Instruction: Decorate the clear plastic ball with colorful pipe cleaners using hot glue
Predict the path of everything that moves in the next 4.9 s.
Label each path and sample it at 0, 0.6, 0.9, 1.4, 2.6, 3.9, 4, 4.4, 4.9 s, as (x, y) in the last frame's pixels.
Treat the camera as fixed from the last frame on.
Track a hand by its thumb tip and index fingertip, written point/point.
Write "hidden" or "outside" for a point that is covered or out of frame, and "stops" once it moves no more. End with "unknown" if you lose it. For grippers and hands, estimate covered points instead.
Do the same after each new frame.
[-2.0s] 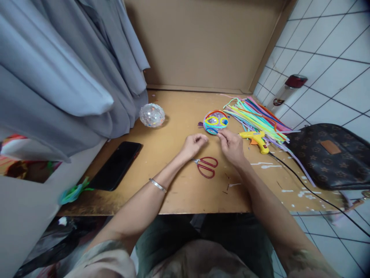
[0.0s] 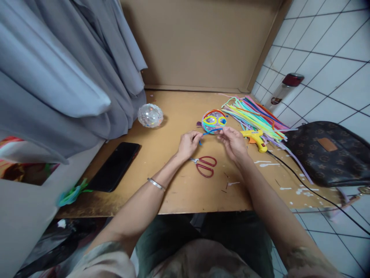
short blue pipe cleaner: (208, 134) (210, 134) (210, 137) (210, 139) (207, 137) (205, 136) (207, 135) (208, 139) (209, 141)
left hand: (202, 134)/(202, 140) (207, 135)/(208, 138) (207, 136)/(209, 138) (207, 140)/(209, 143) (202, 134)/(204, 138) (204, 136)/(206, 142) (204, 135)/(205, 140) (209, 139)/(206, 143) (211, 143)/(208, 145)
right hand: (221, 126)/(221, 134) (215, 133)/(215, 130) (213, 137)/(210, 133) (214, 135)/(209, 139) (212, 137)/(210, 140) (208, 140)/(206, 144) (212, 138)/(208, 140) stops

